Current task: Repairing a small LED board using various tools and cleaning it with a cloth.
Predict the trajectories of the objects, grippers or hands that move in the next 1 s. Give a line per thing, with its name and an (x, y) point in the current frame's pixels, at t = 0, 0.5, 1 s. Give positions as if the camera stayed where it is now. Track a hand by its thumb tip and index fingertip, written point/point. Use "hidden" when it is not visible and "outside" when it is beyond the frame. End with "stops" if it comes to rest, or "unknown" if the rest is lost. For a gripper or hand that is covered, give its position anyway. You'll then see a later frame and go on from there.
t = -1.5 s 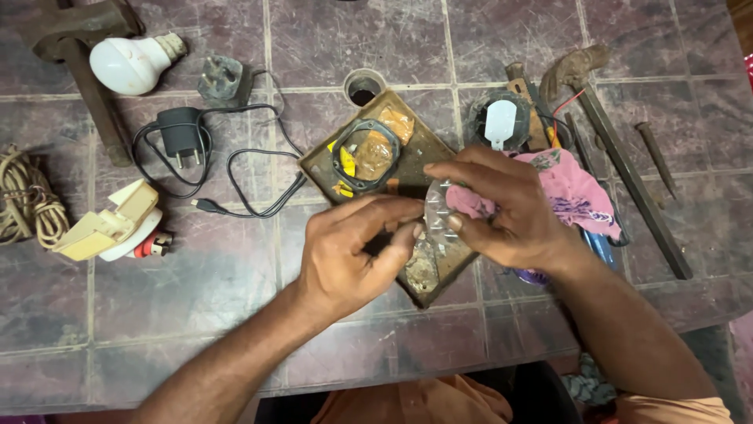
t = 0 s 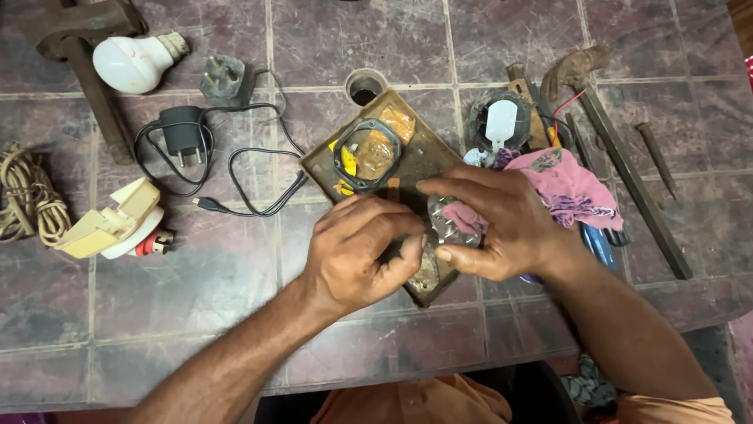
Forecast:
small round silver LED board: (451, 224) (445, 232) (442, 246)
right hand: (440, 250)/(428, 182) (432, 273)/(425, 192) (433, 286)/(425, 203)

